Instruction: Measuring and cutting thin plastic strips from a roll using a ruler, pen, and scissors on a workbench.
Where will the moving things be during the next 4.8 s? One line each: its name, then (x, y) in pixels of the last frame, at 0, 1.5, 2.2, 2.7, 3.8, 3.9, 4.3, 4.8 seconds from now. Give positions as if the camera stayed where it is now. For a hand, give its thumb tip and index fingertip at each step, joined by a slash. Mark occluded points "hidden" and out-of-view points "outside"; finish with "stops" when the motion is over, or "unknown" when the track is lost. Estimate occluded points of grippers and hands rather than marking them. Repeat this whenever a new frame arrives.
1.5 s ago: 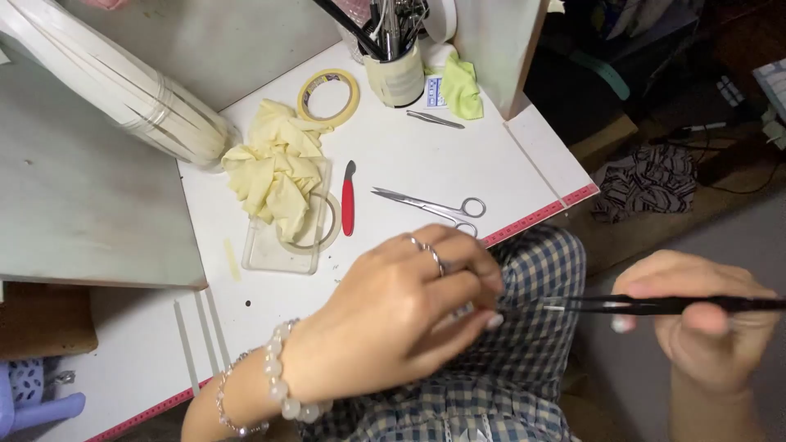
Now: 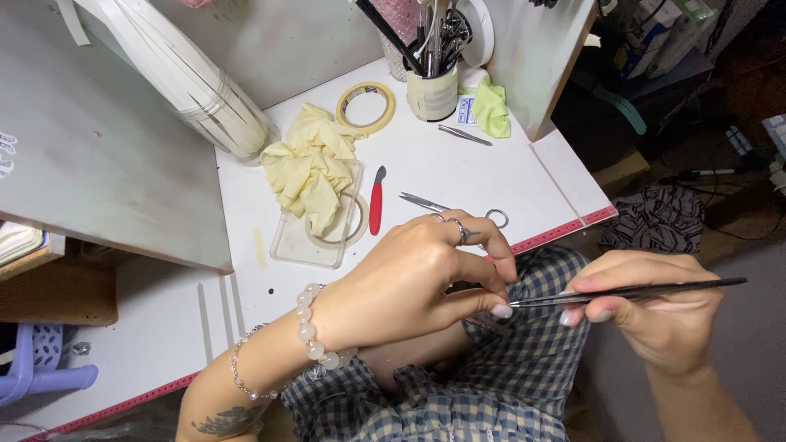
black tweezers: (629, 292) (768, 319) (620, 130) (601, 120) (591, 135) stops
thin roll of clear tape: (479, 313) (571, 291) (627, 275) (624, 254) (606, 266) (602, 270) (615, 267) (636, 306)
left hand: (511, 305)/(502, 303) (617, 334)/(576, 249) (669, 281)/(619, 245) (653, 255)/(614, 240) (641, 260)/(603, 247) (639, 261)/(598, 252) (651, 256)/(613, 253) (660, 299)/(635, 281)
right hand: (589, 309)/(576, 284) (757, 321)/(778, 329) (591, 126)/(590, 134) (565, 122)/(566, 135) (560, 135)/(564, 134) stops

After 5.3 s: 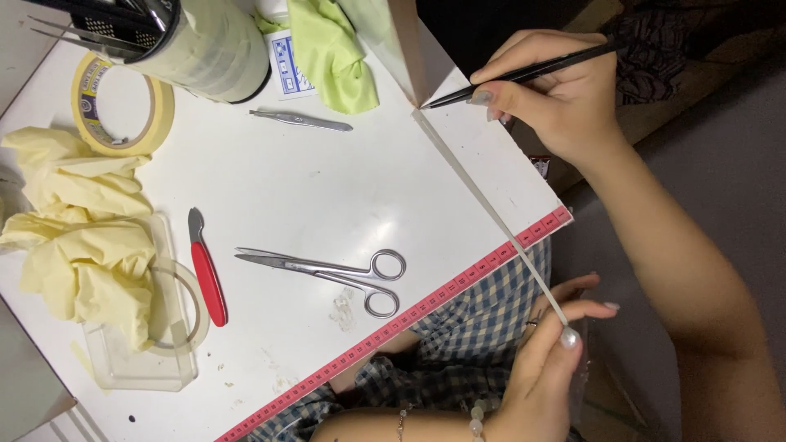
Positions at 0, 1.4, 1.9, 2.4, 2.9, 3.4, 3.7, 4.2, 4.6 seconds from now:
thin roll of clear tape: (578, 374) (597, 366) (611, 378) (601, 367) (599, 364) (600, 363) (598, 365) (578, 338) (563, 322)
left hand: (571, 330)/(610, 318) (585, 327)/(619, 319) (602, 355)/(641, 338) (596, 329)/(630, 325) (591, 325)/(625, 321) (592, 324)/(625, 322) (590, 328)/(623, 324) (567, 305)/(598, 300) (569, 302)/(593, 289)

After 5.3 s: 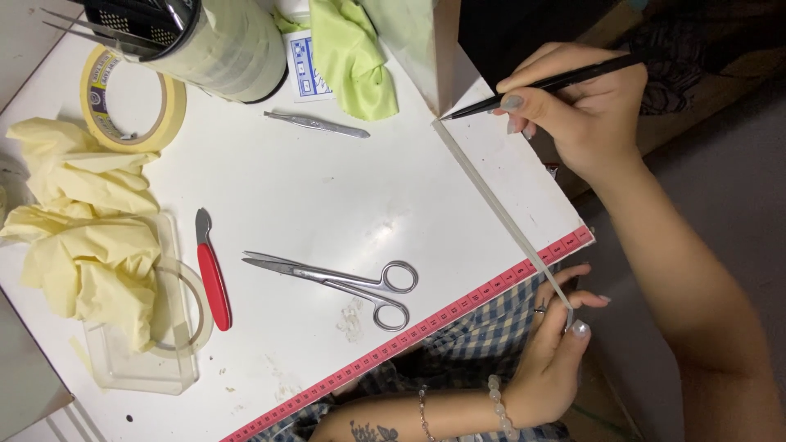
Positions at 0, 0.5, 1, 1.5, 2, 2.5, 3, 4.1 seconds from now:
thin roll of clear tape: (571, 338) (572, 341) (572, 342) (571, 340) (572, 341) (571, 340) (552, 298) (547, 296)
left hand: (578, 318)/(602, 306) (579, 324)/(603, 310) (577, 323)/(603, 311) (575, 320)/(601, 308) (575, 321)/(600, 310) (573, 320)/(600, 308) (563, 308)/(542, 250) (501, 279)/(504, 179)

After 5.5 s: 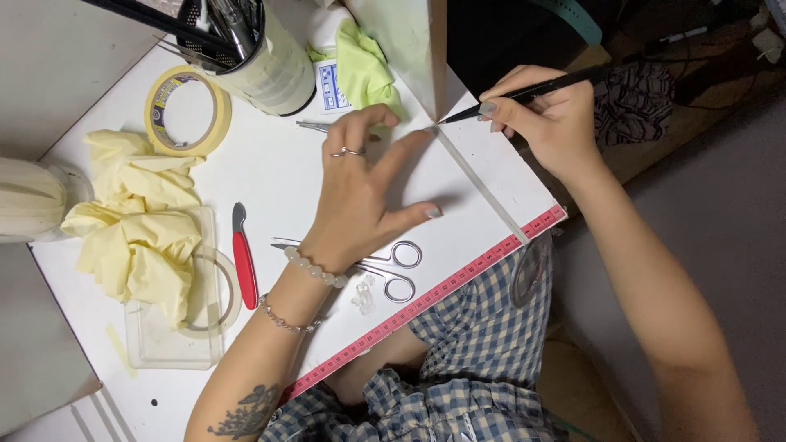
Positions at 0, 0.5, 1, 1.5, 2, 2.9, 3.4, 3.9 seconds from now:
black tweezers: (526, 93) (570, 41) (715, 200) (693, 323) (679, 338) (398, 207) (373, 187) (373, 187)
steel scissors: (354, 260) (354, 260) (354, 260) (354, 260) (354, 260) (354, 260) (371, 291) (390, 283)
left hand: (438, 210)/(429, 132) (430, 189)/(443, 129) (403, 172)/(435, 125) (517, 350)/(523, 233) (525, 378)/(530, 249) (417, 422)/(409, 428) (400, 433)/(403, 432) (394, 430)/(396, 429)
right hand: (482, 101)/(485, 103) (531, 33)/(529, 57) (747, 178)/(676, 206) (722, 316)/(651, 324) (704, 330)/(636, 338) (377, 221)/(372, 203) (414, 341)/(393, 319) (431, 329)/(432, 282)

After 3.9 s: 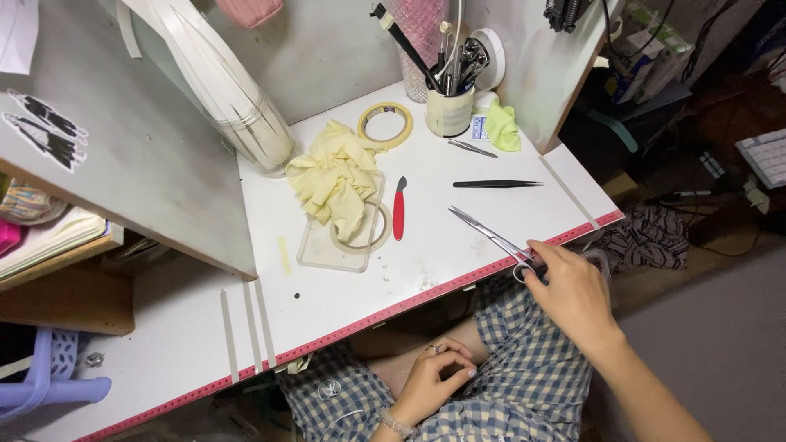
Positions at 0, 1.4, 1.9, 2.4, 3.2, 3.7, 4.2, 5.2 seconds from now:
black tweezers: (496, 184) (496, 184) (496, 184) (496, 184) (496, 184) (496, 184) (496, 184) (517, 203)
thin roll of clear tape: (596, 266) (626, 293) (634, 285) (634, 287) (631, 319) (584, 314) (529, 306) (437, 377)
steel scissors: (497, 241) hidden hidden (636, 244) (532, 241) (460, 240) (463, 233) (463, 233)
left hand: (473, 369)/(474, 371) (613, 288)/(621, 292) (618, 282)/(629, 289) (618, 286)/(627, 288) (624, 321)/(628, 324) (571, 309)/(573, 306) (516, 309)/(523, 289) (436, 356)/(449, 324)

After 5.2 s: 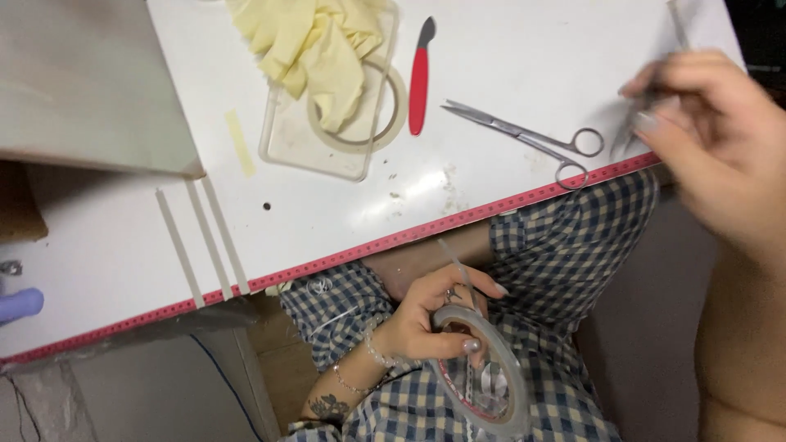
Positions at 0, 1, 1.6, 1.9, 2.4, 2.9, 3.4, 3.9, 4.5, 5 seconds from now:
black tweezers: (648, 98) (516, 376) (518, 372) (625, 317) outside outside (759, 14) (770, 27) (781, 13) outside
thin roll of clear tape: (481, 372) (466, 335) (464, 333) (485, 320) (639, 264) (761, 231) (773, 191) outside outside (773, 194)
left hand: (481, 342)/(503, 293) (457, 338)/(452, 293) (452, 336)/(449, 294) (477, 325)/(468, 278) (628, 288)/(621, 289) (777, 275)/(749, 268) outside outside outside outside
right hand: (640, 112)/(640, 87) (465, 369)/(504, 373) (466, 361)/(508, 376) (579, 306)/(618, 313) outside outside outside (746, 8)/(784, 28) outside/(784, 11) outside

